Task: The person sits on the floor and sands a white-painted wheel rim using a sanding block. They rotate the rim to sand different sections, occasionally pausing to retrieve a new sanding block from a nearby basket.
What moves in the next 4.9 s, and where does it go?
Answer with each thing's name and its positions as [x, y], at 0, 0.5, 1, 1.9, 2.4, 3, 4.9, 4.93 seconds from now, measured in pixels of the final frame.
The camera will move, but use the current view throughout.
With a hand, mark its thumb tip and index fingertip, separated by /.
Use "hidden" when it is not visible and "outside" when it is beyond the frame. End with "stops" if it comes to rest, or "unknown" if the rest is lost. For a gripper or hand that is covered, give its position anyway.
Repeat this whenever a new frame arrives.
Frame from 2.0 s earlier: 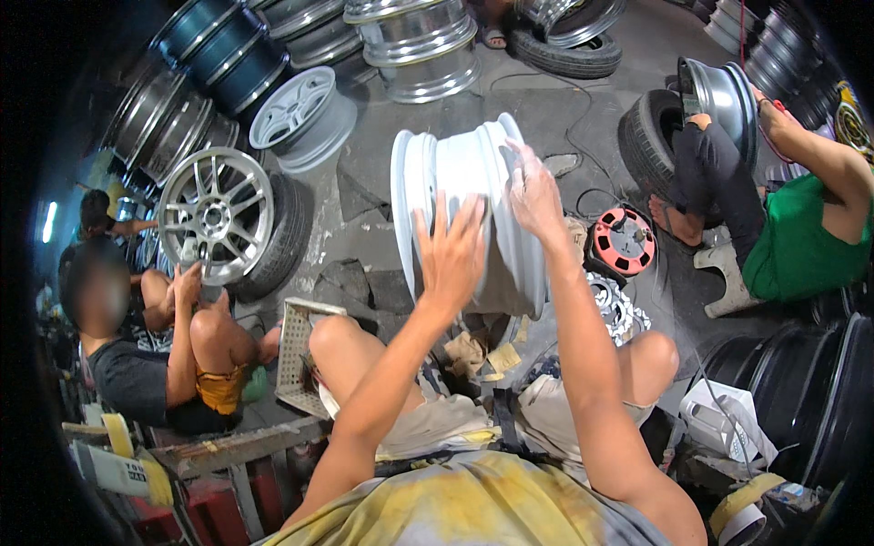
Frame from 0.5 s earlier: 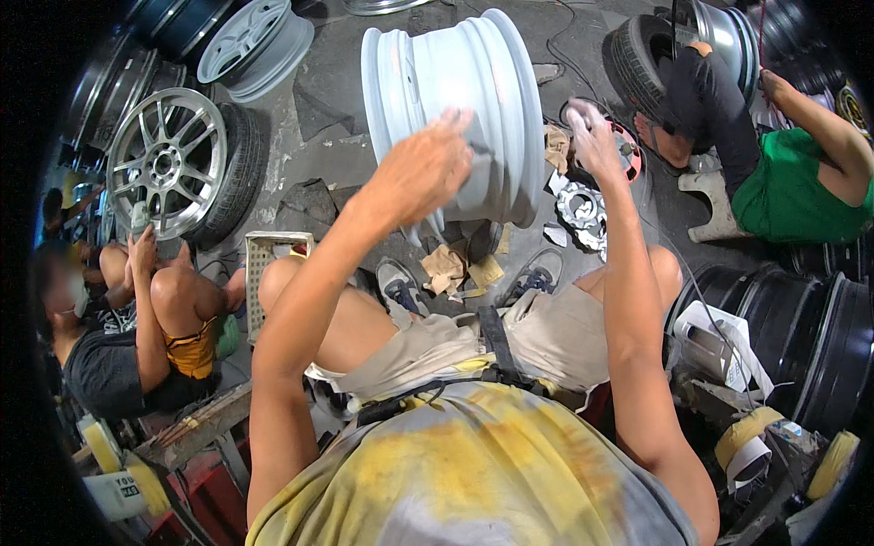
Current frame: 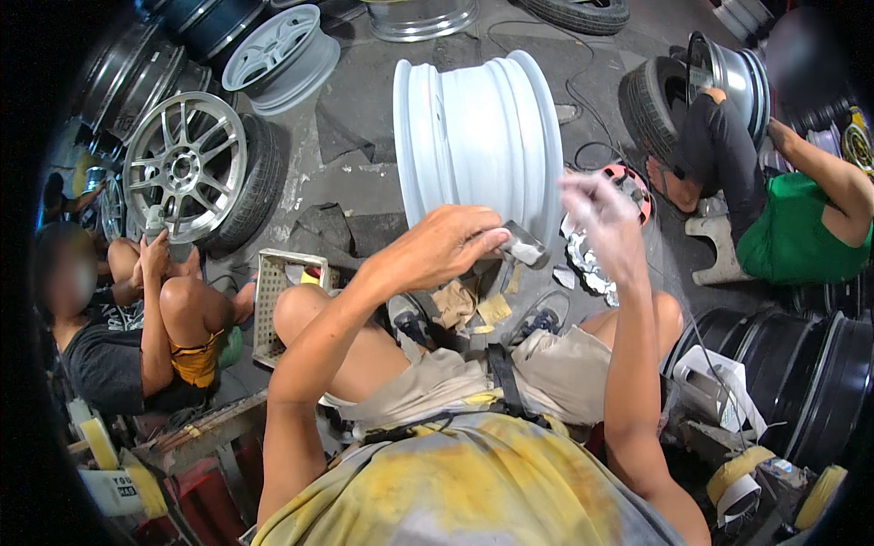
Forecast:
white-painted wheel rim: [477, 147] [478, 149] [482, 152] [489, 157] [491, 163] [487, 158] [486, 146] [491, 149]
folded gray sanding pad: [523, 246] [549, 214] [530, 174] [543, 143] hidden hidden [500, 145] [501, 117]
left hand: [505, 239]/[485, 240] [489, 149]/[481, 109] [438, 93]/[427, 82] [412, 65]/[408, 84] [416, 76]/[409, 94] [413, 72]/[399, 87] [414, 54]/[405, 68] [418, 53]/[408, 67]
right hand: [567, 194]/[563, 185] [549, 216]/[554, 219] [526, 175]/[530, 163] [553, 155]/[544, 127] [519, 207]/[501, 182] [482, 231]/[471, 203] [510, 168]/[504, 134] [510, 159]/[504, 124]

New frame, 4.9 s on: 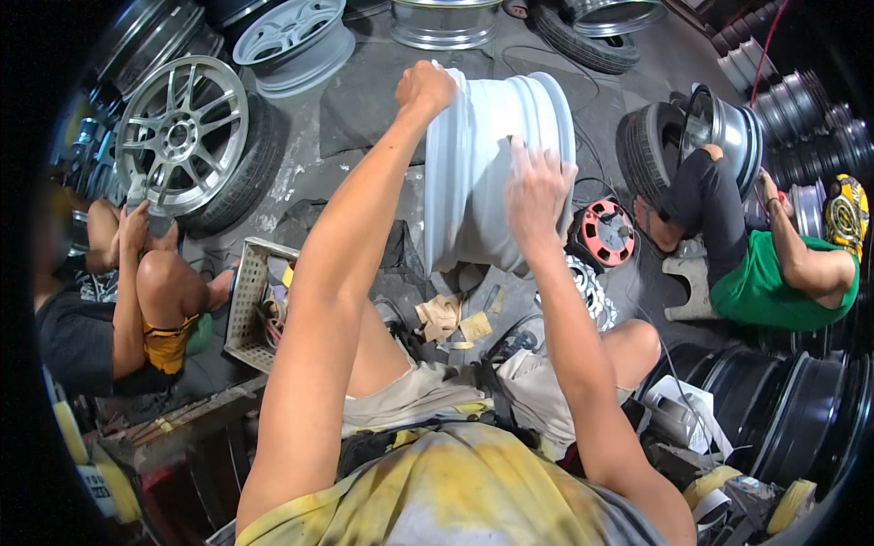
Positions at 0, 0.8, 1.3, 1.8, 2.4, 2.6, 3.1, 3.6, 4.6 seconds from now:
white-painted wheel rim: [497, 171] [494, 176] [494, 175] [498, 177] [494, 177] [485, 176] [493, 177] [474, 177] [460, 191]
folded gray sanding pad: [516, 143] [530, 263] [516, 203] [510, 127] [502, 136] [502, 173] [502, 162] [638, 229] [540, 314]
left hand: [443, 65]/[429, 77] [439, 73]/[430, 85] [438, 77]/[429, 90] [442, 79]/[434, 92] [438, 81]/[431, 96] [440, 80]/[433, 97] [439, 85]/[430, 99] [421, 77]/[406, 88] [406, 65]/[394, 72]
right hand: [519, 184]/[519, 150] [536, 262]/[532, 260] [511, 214]/[513, 197] [509, 153]/[509, 128] [506, 164]/[506, 140] [504, 189]/[506, 165] [505, 180]/[504, 156] [659, 232]/[646, 231] [532, 319]/[536, 314]

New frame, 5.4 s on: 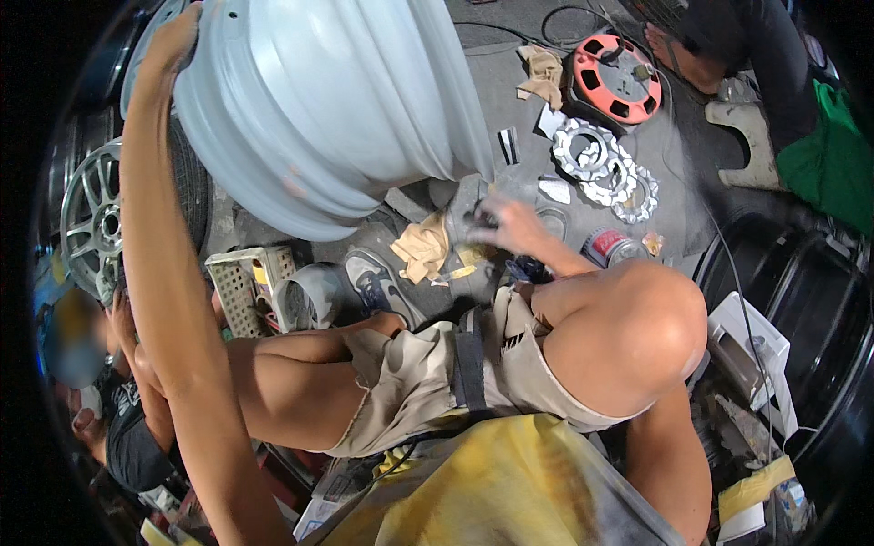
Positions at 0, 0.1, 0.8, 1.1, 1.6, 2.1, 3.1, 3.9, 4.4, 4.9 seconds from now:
white-painted wheel rim: [328, 96] [341, 92] [333, 115] [333, 115] [368, 53] [363, 56] [365, 60] [357, 73] [356, 74] [353, 80]
folded gray sanding pad: [482, 218] [511, 170] [259, 9] [282, 39] outside outside [272, 22] [243, 13] [361, 42] [292, 22]
small gray sandpaper piece: [508, 145] [508, 145] outside outside outside outside outside outside outside [508, 4]
left hand: [196, 1]/[187, 19] [197, 3]/[188, 24] outside [243, 17]/outside [307, 7]/outside outside [325, 41]/[302, 15] [308, 37]/[294, 38] [400, 79]/[378, 35] [406, 41]/[387, 1]
right hand: [483, 224]/[485, 206] [495, 186]/[502, 166] outside [307, 54]/[335, 31] outside outside outside outside outside outside/[475, 11]

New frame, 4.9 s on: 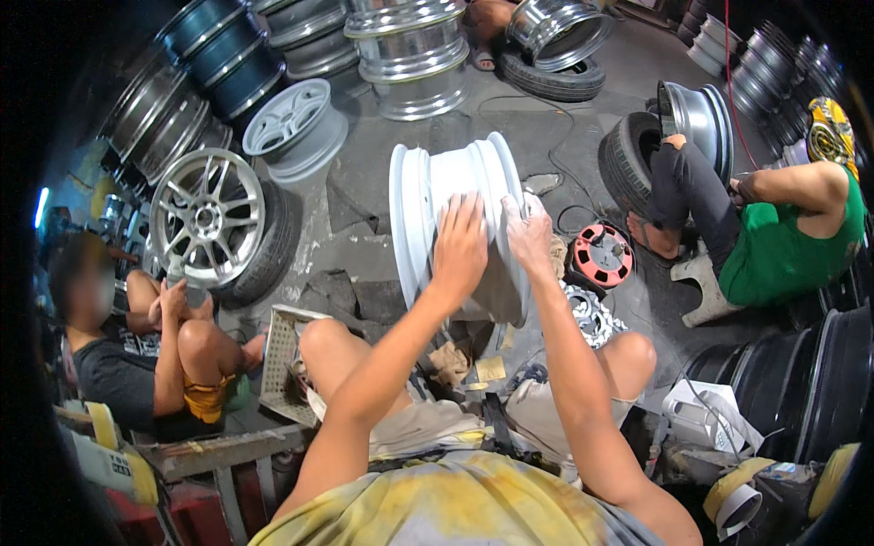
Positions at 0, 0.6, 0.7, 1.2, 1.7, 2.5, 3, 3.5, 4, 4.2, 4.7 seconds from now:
white-painted wheel rim: [459, 229] [456, 236] [455, 237] [454, 227] [454, 227] [454, 227] [430, 241] [436, 235] [439, 226] stops
folded gray sanding pad: [439, 189] [408, 160] [414, 159] [398, 166] [370, 188] hidden hidden hidden hidden hidden hidden
small gray sandpaper piece: [529, 206] [526, 199] [532, 199] [558, 208] [532, 216] [544, 240] [515, 217] [478, 191] [478, 161] [479, 177] [478, 160]
left hand: [482, 217]/[476, 194] [396, 163]/[410, 160] [388, 154]/[399, 156] [369, 150]/[380, 153] [381, 182]/[374, 185] [378, 181]/[392, 204] [395, 166]/[387, 183] [400, 155]/[393, 170] stops
right hand: [507, 200]/[513, 207] [509, 191]/[514, 189] [527, 191]/[529, 184] [552, 207]/[549, 194] [532, 226]/[533, 221] [538, 243]/[539, 244] [523, 227]/[515, 216] [475, 204]/[478, 189] [477, 183]/[477, 168] [480, 187]/[478, 172] [476, 178]/[472, 164]

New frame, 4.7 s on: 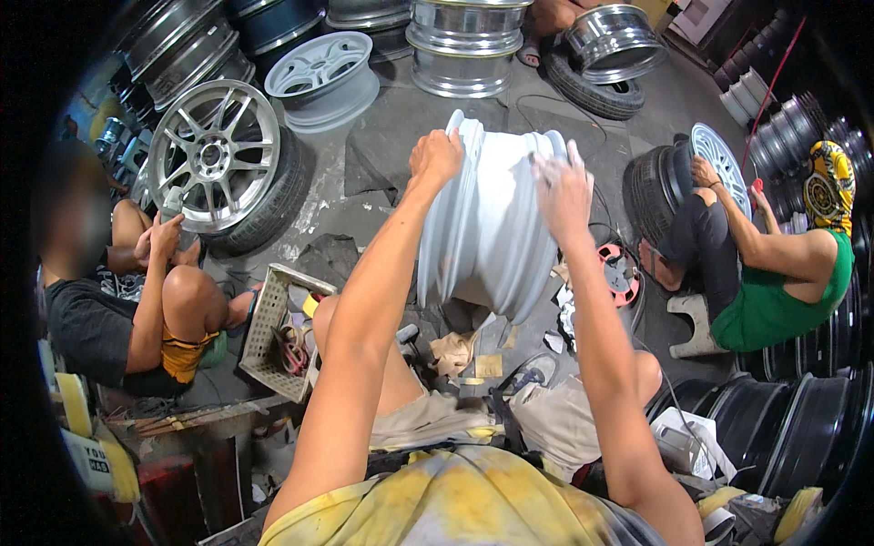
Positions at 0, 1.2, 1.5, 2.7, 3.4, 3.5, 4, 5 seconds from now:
small gray sandpaper piece: [541, 161] [529, 163] [527, 163] [548, 143] [569, 168] [575, 161] [539, 187] [532, 195]
right hand: [534, 178]/[532, 163] [524, 180]/[528, 165] [523, 177]/[528, 163] [550, 145]/[548, 134] [579, 153]/[576, 163] [569, 157]/[577, 164] [535, 190]/[538, 181] [534, 199]/[535, 191]

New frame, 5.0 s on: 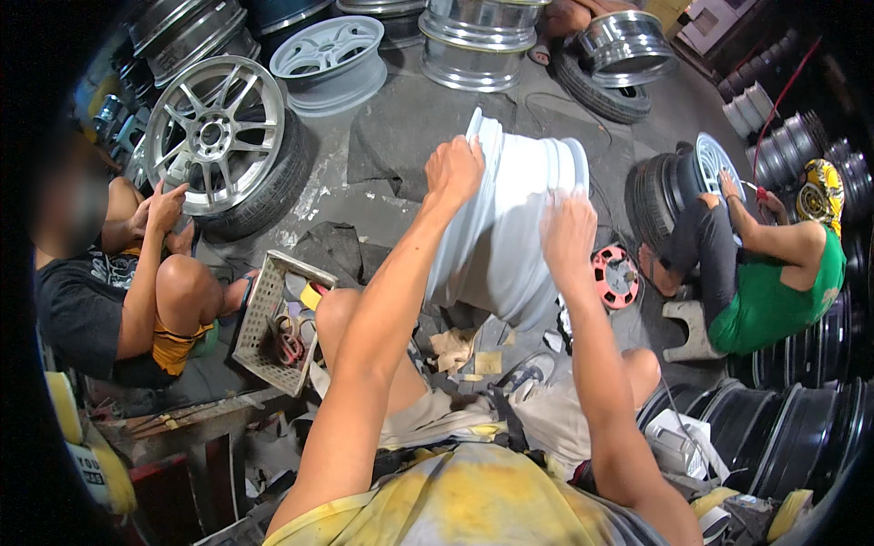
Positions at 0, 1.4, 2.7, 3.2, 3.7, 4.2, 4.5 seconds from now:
small gray sandpaper piece: [554, 197] [579, 204] [596, 202] [570, 175] [564, 205] [569, 172] [565, 183]
left hand: [480, 141]/[468, 155] [524, 137]/[499, 124] [475, 146]/[458, 158] stops
right hand: [556, 202]/[558, 193] [595, 206]/[587, 201] [602, 205]/[598, 185] [564, 186]/[568, 172] [558, 209]/[560, 199] [563, 185]/[566, 175] [562, 192]/[562, 178]

